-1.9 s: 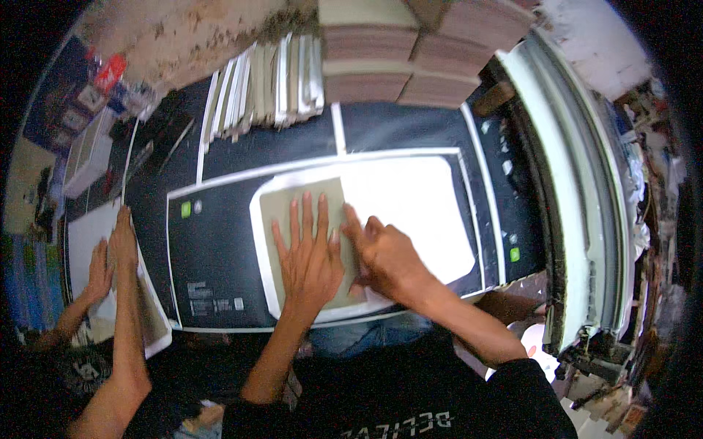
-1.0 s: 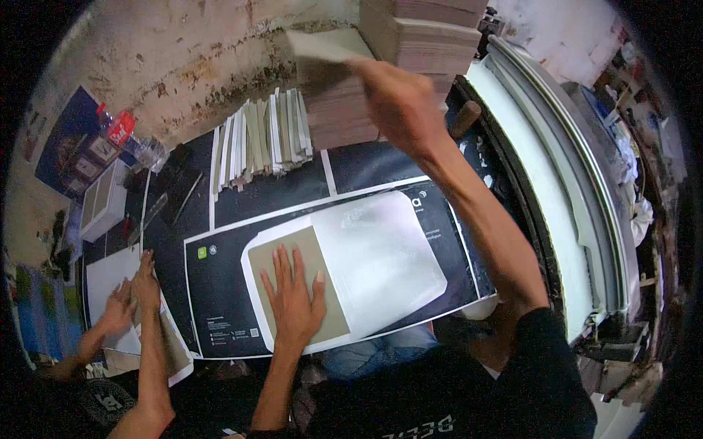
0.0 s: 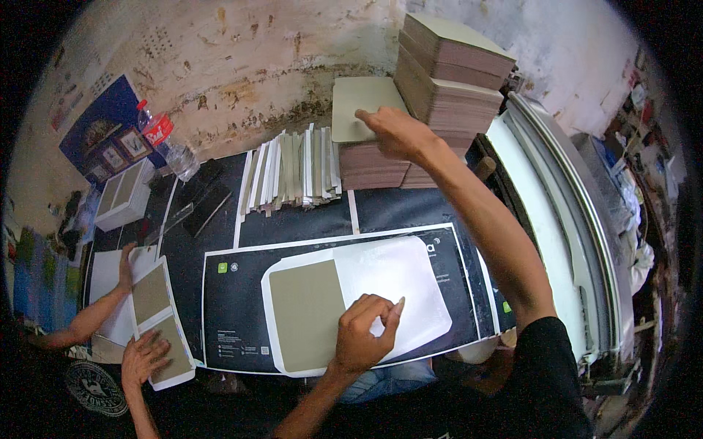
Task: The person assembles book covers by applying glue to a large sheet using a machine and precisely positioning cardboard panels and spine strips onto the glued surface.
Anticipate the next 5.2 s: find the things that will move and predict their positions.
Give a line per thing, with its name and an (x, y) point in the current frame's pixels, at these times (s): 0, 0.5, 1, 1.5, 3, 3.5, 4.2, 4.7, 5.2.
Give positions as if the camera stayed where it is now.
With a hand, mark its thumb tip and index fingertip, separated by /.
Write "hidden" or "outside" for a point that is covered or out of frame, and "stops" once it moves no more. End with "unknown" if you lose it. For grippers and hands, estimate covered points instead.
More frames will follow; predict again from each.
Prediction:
white cover sheet: (355, 304) (355, 304) (355, 304) (355, 304) (355, 304) (353, 301) (332, 311) stops
grey cardboard panel: (306, 315) (306, 315) (306, 315) (306, 315) (306, 315) (309, 311) (284, 321) stops
grey cardboard panel: (368, 106) (364, 108) (372, 210) (389, 289) (394, 296) (391, 294) (365, 301) stops
left hand: (399, 306)/(393, 315) (381, 320)/(375, 327) (349, 273)/(337, 249) (368, 336)/(354, 297) (379, 349)/(359, 275) (373, 344)/(359, 273) (348, 355)/(330, 284) stops
right hand: (386, 133)/(358, 111) (384, 135)/(369, 107) (403, 259)/(428, 237) (431, 311)/(437, 301) (436, 318)/(444, 309) (427, 307)/(442, 306) (390, 322)/(386, 273) (399, 335)/(378, 271) (377, 342)/(359, 280)

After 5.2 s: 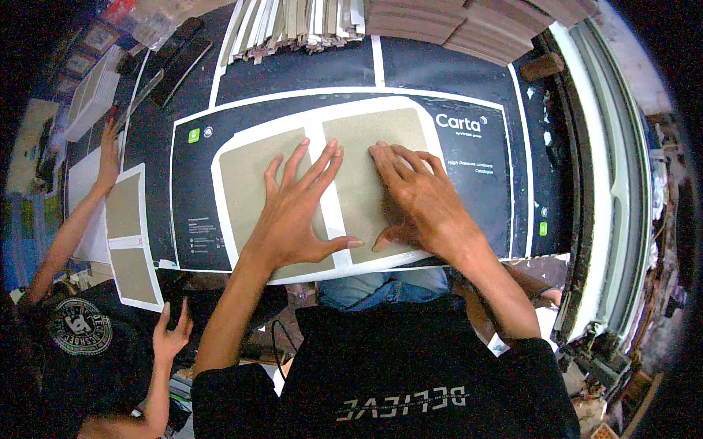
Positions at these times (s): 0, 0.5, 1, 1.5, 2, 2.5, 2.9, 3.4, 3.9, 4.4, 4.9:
white cover sheet: (328, 189) (328, 189) (328, 189) (395, 186) stops
grey cardboard panel: (274, 201) (274, 201) (274, 201) (342, 199) stops
grey cardboard panel: (380, 182) (380, 182) (380, 182) (449, 176) stops
narrow spine strip: hidden hidden hidden hidden hidden (381, 101) (450, 155) (421, 180) (401, 185) stops
left hand: (355, 245)/(340, 152) (353, 245)/(338, 151) (361, 229)/(337, 151) (412, 170)/(398, 122) (219, 69)/(214, 69) (318, 204)/(323, 195) (400, 240)/(405, 242) (378, 164)/(375, 137) (395, 194)/(389, 135) unknown
right hand: (389, 235)/(377, 148) (388, 234)/(378, 150) (387, 235)/(379, 148) (444, 229)/(449, 145) (442, 231)/(445, 153) (427, 165)/(404, 132) (450, 175)/(440, 167) (425, 224)/(428, 225) (410, 224)/(412, 226) (408, 222)/(415, 234) (414, 236)/(428, 229)

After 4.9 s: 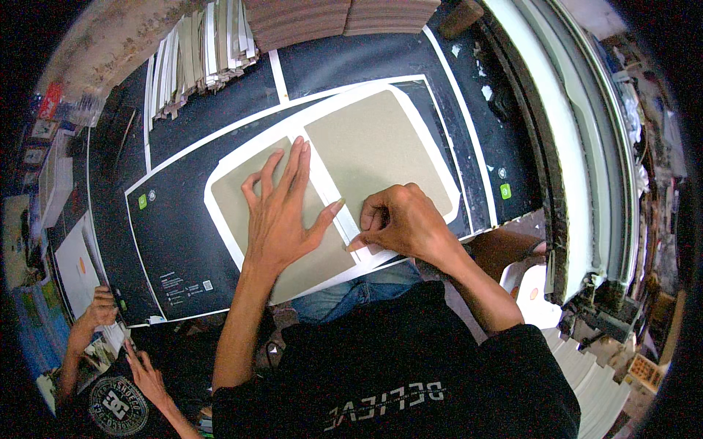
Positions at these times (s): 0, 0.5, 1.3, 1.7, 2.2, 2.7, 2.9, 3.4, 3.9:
white cover sheet: (330, 193) (330, 193) (330, 193) (300, 204) (288, 212) stops
grey cardboard panel: (279, 218) (279, 218) (279, 218) (251, 227) (242, 236) stops
grey cardboard panel: (379, 166) (379, 166) (379, 166) (347, 180) (344, 187) stops
narrow spine strip: (332, 199) (333, 200) (333, 198) (290, 214) stops
left hand: (330, 207)/(304, 145) (328, 207)/(304, 147) (333, 203)/(303, 146) (298, 213)/(275, 157) (489, 311)/(498, 250) (487, 275)/(480, 245) (480, 321)/(481, 290) (431, 185)/(424, 158) (346, 132)/(342, 96)
right hand: (361, 240)/(375, 229) (361, 240)/(371, 230) (366, 244)/(379, 224) (359, 199)/(353, 186) (413, 47)/(424, 33) (382, 63)/(388, 51) (384, 76)/(390, 57) (373, 81)/(372, 74) (371, 117)/(368, 96)

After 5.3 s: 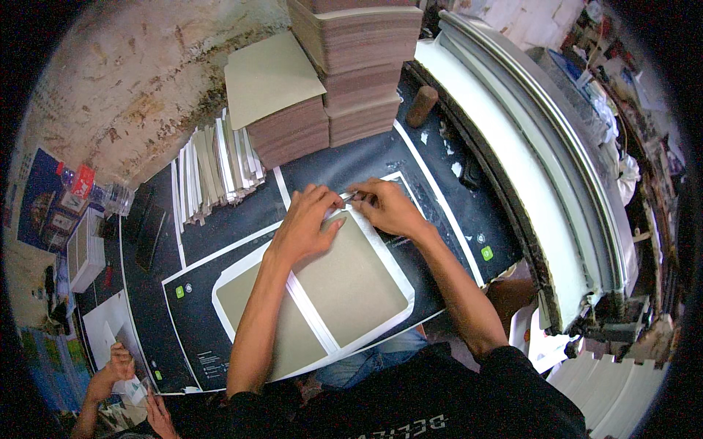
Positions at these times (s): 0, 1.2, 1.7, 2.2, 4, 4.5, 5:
left hand: (340, 224)/(339, 207) (343, 249)/(332, 197) (347, 226)/(339, 180) (340, 212)/(347, 179) (341, 208)/(352, 177) (340, 223)/(349, 189) (337, 239)/(327, 199)
right hand: (358, 205)/(351, 192) (351, 252)/(341, 219) (362, 213)/(357, 202) (359, 212)/(355, 205) (361, 210)/(364, 206) (365, 209)/(368, 191) (359, 238)/(353, 195)

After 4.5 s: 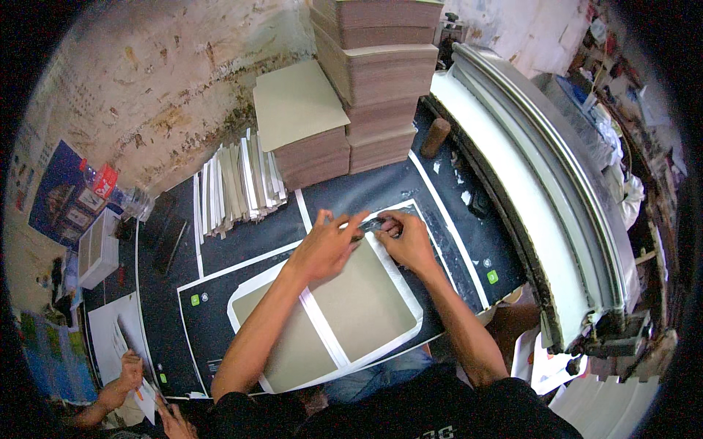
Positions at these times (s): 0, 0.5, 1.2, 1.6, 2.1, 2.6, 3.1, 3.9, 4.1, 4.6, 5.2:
left hand: (355, 245)/(365, 213) (351, 260)/(344, 222) (330, 275)/(324, 255) (249, 311)/(224, 299) (271, 308)/(248, 296) (252, 303)/(233, 289) (252, 306)/(226, 284) (249, 301)/(227, 284) (249, 301)/(227, 284) (251, 302)/(220, 279) (249, 307)/(214, 286)
right hand: (378, 233)/(382, 216) (372, 260)/(368, 219) (365, 261)/(367, 211) (304, 308)/(287, 298) (301, 309)/(294, 296) (260, 290)/(263, 286) (260, 295)/(255, 287) (260, 296)/(255, 292) (260, 294)/(255, 291) (279, 304)/(272, 299) (265, 297)/(251, 290)

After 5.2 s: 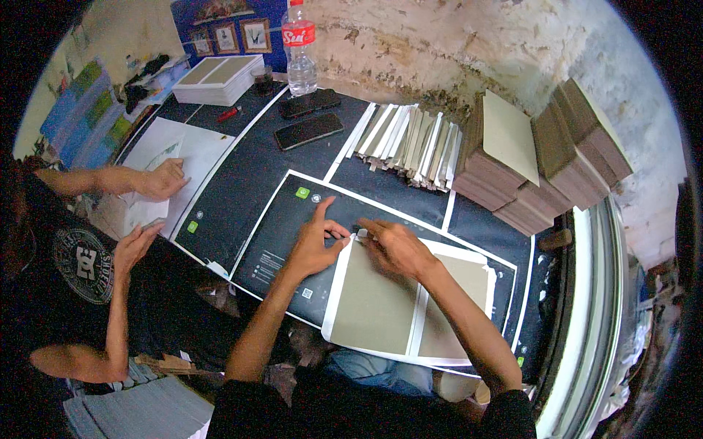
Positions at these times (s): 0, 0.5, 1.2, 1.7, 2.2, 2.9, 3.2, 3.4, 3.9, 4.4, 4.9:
white cover sheet: (420, 302) (420, 302) (420, 302) (420, 302) (420, 302) (420, 302) (420, 302) (420, 302) (422, 305) (336, 284) (315, 266)
grey cardboard panel: (376, 296) (376, 296) (376, 296) (376, 296) (376, 296) (376, 296) (376, 296) (376, 296) (377, 300) (292, 263) (271, 249)
grey cardboard panel: (456, 307) (456, 307) (456, 307) (456, 307) (456, 307) (456, 307) (456, 307) (456, 307) (458, 309) (376, 301) (353, 282)
narrow spine strip: (420, 302) (420, 302) (420, 302) (420, 302) (420, 302) (420, 302) (420, 302) (420, 302) (422, 306) (336, 284) (315, 266)
left hand: (346, 240)/(332, 197) (345, 240)/(334, 201) (345, 239)/(330, 202) (350, 249)/(343, 207) (359, 270)/(343, 226) (288, 313)/(274, 316) (299, 333)/(315, 332) (306, 334)/(320, 328) (350, 344)/(348, 332) (262, 283)/(252, 281) (238, 269)/(228, 268)
right hand: (373, 244)/(364, 229) (365, 240)/(358, 232) (373, 268)/(372, 259) (379, 268)/(368, 244) (372, 262)/(361, 218) (365, 267)/(358, 222) (365, 270)/(359, 226) (364, 267)/(360, 223) (380, 265)/(382, 228) (497, 262)/(507, 250) (496, 268)/(500, 266)

